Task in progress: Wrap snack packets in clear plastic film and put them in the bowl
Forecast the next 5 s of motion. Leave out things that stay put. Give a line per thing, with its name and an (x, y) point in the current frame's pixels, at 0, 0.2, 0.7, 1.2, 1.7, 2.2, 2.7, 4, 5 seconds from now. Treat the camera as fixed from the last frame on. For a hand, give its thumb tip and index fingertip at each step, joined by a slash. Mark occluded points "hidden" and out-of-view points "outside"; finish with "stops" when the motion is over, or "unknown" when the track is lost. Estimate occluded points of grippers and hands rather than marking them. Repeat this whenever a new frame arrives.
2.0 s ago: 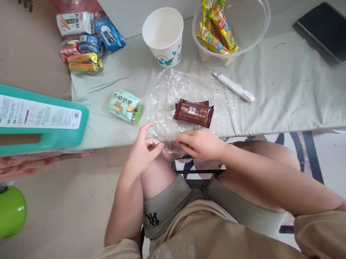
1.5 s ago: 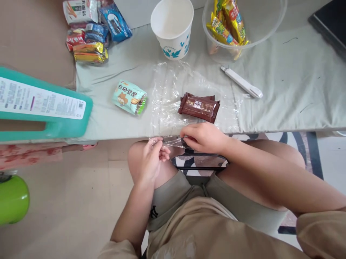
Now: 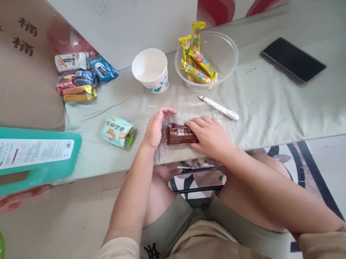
brown chocolate snack packets: (183, 134) (186, 132) (185, 133) (231, 29) (214, 51) (212, 46) stops
clear plastic film sheet: (188, 144) (188, 144) (188, 144) (188, 144) (188, 144) (188, 144) (189, 137) (210, 129) (194, 126)
left hand: (162, 107)/(174, 112) (160, 106)/(172, 113) (163, 109)/(177, 118) (164, 108)/(176, 123) (166, 108)/(178, 122) (165, 105)/(177, 119) (150, 96)/(161, 103) (160, 131)/(165, 139) (152, 119)/(146, 111)
right hand: (191, 140)/(185, 127) (194, 138)/(188, 125) (195, 137)/(186, 124) (227, 39)/(239, 10) (202, 42)/(210, 38) (220, 160)/(214, 151) (222, 161)/(220, 163) (274, 110)/(256, 127) (250, 110)/(238, 128)

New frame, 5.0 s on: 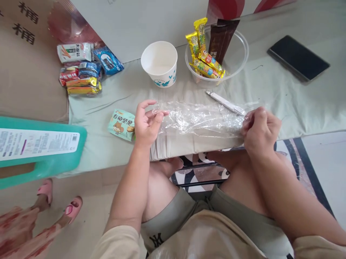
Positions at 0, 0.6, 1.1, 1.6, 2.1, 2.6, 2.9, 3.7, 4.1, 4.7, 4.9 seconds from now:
clear plastic film sheet: (204, 119) (206, 120) (201, 124) (201, 120) (201, 123) (196, 121) (205, 124) (198, 112) (199, 117) stops
left hand: (163, 112)/(155, 105) (163, 110)/(161, 108) (162, 120)/(163, 116) (193, 125)/(198, 116) (185, 122)/(186, 109) (199, 151)/(213, 142) (205, 147)/(213, 147) (186, 122)/(183, 118) (180, 124)/(179, 113) (185, 129)/(187, 126) (183, 124)/(184, 119)
right hand: (258, 105)/(245, 122) (249, 115)/(241, 125) (237, 123)/(244, 117) (210, 136)/(201, 123) (211, 137)/(213, 120) (242, 131)/(233, 125) (243, 130)/(237, 120) (211, 119)/(212, 103) (211, 123)/(211, 108) (212, 129)/(211, 123) (212, 122)/(210, 117)

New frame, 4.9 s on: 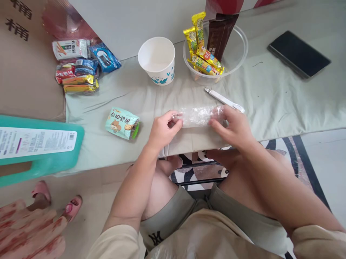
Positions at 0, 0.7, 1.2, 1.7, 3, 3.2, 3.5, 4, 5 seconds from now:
clear plastic film sheet: (198, 117) (190, 120) (188, 160) (194, 120) hidden hidden hidden hidden hidden
mint and green snack packets: (123, 124) (123, 124) (123, 124) (123, 124) (123, 124) (123, 124) (123, 124) (144, 119) (177, 114)
left hand: (181, 122)/(182, 117) (171, 118)/(176, 116) (166, 108)/(172, 113) (191, 121)/(192, 118) (166, 63)/(162, 61) (160, 51)/(159, 51) (108, 103)/(100, 97) (151, 123)/(133, 103) (167, 101)/(180, 98)
right hand: (211, 120)/(209, 115) (190, 138)/(191, 125) (199, 154)/(200, 157) (199, 120)/(197, 117) (187, 101)/(185, 101) (186, 100)/(185, 101) (191, 101)/(190, 103) (221, 105)/(220, 101) unknown

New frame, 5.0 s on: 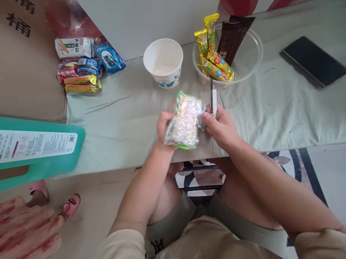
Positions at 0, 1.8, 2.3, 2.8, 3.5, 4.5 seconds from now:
mint and green snack packets: (185, 121) hidden (187, 128) (192, 136) (197, 121) (198, 126)
clear plastic film sheet: (186, 122) hidden (188, 130) (193, 138) (200, 126) (203, 146)
white utility knife: hidden (213, 114) (237, 102) (250, 102) stops

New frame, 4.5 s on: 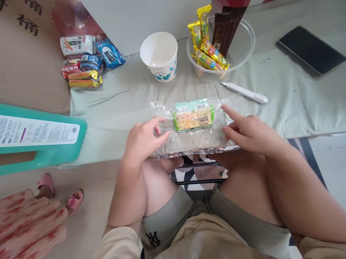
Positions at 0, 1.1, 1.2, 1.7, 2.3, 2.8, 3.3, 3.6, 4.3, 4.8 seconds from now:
mint and green snack packets: (193, 117) (190, 123) (190, 127) (258, 56) (241, 40) (243, 27) (245, 30) stops
clear plastic film sheet: (193, 131) (189, 119) (189, 119) (189, 119) (189, 119) (189, 119) (189, 119) (183, 123) (200, 112) (213, 111)
left hand: (166, 133)/(166, 124) (173, 99)/(182, 100) (168, 98)/(180, 101) (170, 99)/(182, 107) (174, 97)/(183, 111) (175, 100)/(183, 112) (153, 90)/(168, 101) (139, 123)/(154, 119) (168, 131)/(165, 130) (171, 134)/(170, 122)
right hand: (224, 128)/(216, 107) (194, 127)/(190, 113) (195, 129)/(192, 119) (245, 78)/(260, 56) outside/(257, 46) (245, 17)/(265, 2) (215, 148)/(206, 140) (227, 141)/(220, 140) (242, 126)/(243, 129) (252, 123)/(250, 122)

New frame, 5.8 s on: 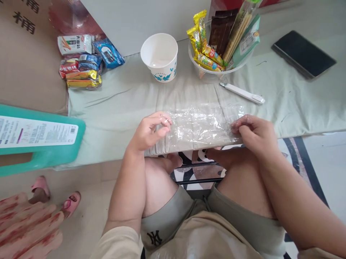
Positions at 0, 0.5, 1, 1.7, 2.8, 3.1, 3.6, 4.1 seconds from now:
clear plastic film sheet: (203, 126) (199, 129) (198, 127) (199, 124) (201, 120) (200, 121) (207, 118) (203, 135)
left hand: (170, 127)/(167, 136) (178, 114)/(174, 117) (171, 106)/(173, 107) (173, 130)/(166, 125) (161, 110)/(163, 103) (161, 110)/(164, 101) (172, 113)/(176, 111) (167, 120)/(180, 114)
right hand: (241, 129)/(235, 128) (237, 129)/(230, 128) (237, 128)/(231, 128) (239, 129)/(233, 127) (239, 121)/(239, 113) (238, 124)/(237, 119) (241, 124)/(238, 120) (201, 117)/(203, 100)

